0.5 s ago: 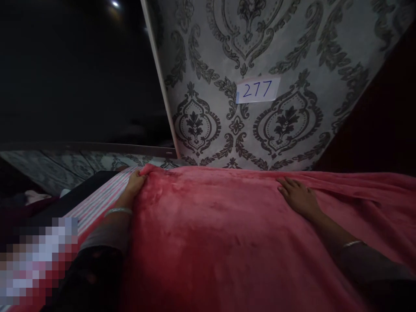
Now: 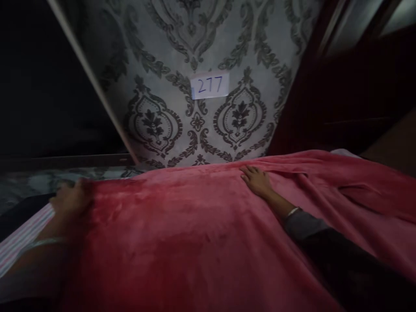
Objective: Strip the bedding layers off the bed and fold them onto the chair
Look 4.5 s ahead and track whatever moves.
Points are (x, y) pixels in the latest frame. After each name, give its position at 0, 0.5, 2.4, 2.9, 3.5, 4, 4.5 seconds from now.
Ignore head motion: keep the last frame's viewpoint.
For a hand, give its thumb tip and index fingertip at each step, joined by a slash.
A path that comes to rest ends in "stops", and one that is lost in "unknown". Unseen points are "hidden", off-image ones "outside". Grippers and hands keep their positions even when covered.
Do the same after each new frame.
pink-red fleece blanket: (234, 238) (232, 233) (267, 229) (271, 227) (254, 215) (266, 222) (266, 223)
right hand: (242, 175)/(240, 169) (244, 175)/(241, 167) (371, 176)/(372, 177) (402, 136)/(406, 132) (350, 157)/(346, 151) outside unknown

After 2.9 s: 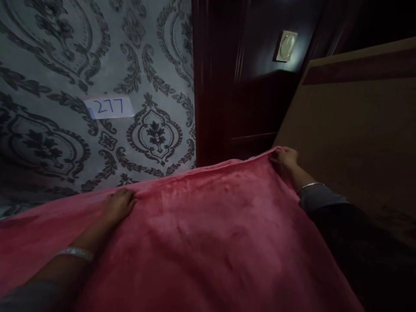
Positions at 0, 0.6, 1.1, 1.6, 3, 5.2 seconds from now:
pink-red fleece blanket: (182, 247) (178, 235) (178, 243) (169, 247) (145, 311) (167, 294)
left hand: (133, 196)/(132, 194) (135, 191)/(134, 192) (139, 189)/(140, 188) (159, 287)/(170, 254) outside unknown
right hand: (273, 152)/(274, 149) (257, 168)/(256, 163) (295, 191)/(291, 191) unknown

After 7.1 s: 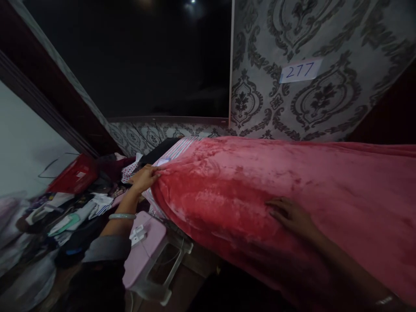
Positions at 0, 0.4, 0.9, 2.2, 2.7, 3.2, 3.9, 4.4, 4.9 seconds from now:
pink-red fleece blanket: (318, 204) (320, 207) (329, 211) (345, 221) (350, 166) (318, 201) (292, 184) (298, 189) (324, 200)
left hand: (163, 174)/(165, 172) (149, 154)/(151, 157) (144, 134)/(145, 138) (156, 134)/(155, 136) (110, 52)/(115, 53) (186, 123)/(187, 124) (202, 147)/(201, 146) (191, 177)/(188, 174) (190, 187)/(185, 191)
right hand: (271, 209)/(265, 205) (270, 206)/(264, 198) (253, 200)/(249, 200) (410, 140)/(381, 137) unknown

